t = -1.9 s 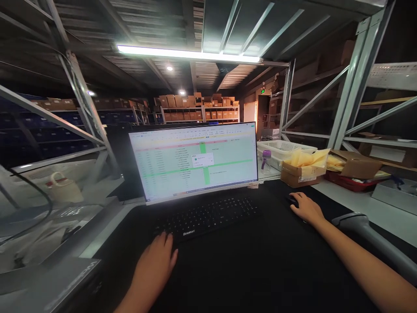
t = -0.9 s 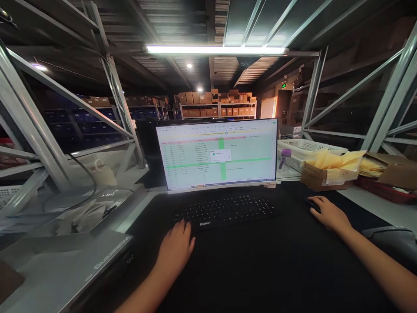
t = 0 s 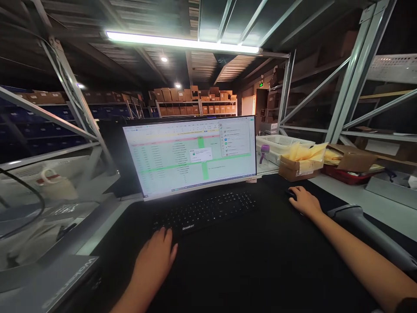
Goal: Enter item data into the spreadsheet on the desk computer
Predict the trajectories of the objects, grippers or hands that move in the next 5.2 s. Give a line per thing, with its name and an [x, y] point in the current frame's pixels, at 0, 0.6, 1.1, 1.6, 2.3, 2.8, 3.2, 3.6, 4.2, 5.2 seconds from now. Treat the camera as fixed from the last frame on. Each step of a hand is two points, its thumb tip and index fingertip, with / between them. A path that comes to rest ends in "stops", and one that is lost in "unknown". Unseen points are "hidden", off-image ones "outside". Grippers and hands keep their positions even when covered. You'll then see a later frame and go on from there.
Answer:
left hand: [171, 242]/[169, 231] [171, 243]/[169, 231] [171, 243]/[169, 231] [171, 242]/[169, 230] [171, 243]/[169, 231] [171, 243]/[169, 231] [170, 243]/[169, 231] [171, 243]/[169, 231] [175, 244]/[166, 228] [181, 229]/[178, 219]
right hand: [292, 197]/[289, 190] [292, 196]/[289, 190] [291, 196]/[289, 188] [288, 195]/[287, 187] [289, 195]/[286, 189] [289, 195]/[287, 187] [288, 195]/[286, 189] [288, 195]/[286, 188] [284, 196]/[283, 185] [193, 226]/[192, 218]

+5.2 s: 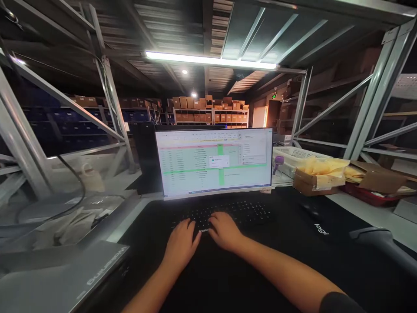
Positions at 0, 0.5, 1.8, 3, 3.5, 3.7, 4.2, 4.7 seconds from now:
right hand: [208, 230]/[207, 221] [208, 232]/[206, 229] [221, 213]/[225, 210] [224, 213]/[227, 207] [240, 202]/[241, 201] [278, 201]/[279, 199] [302, 210]/[299, 202] [303, 210]/[299, 202]

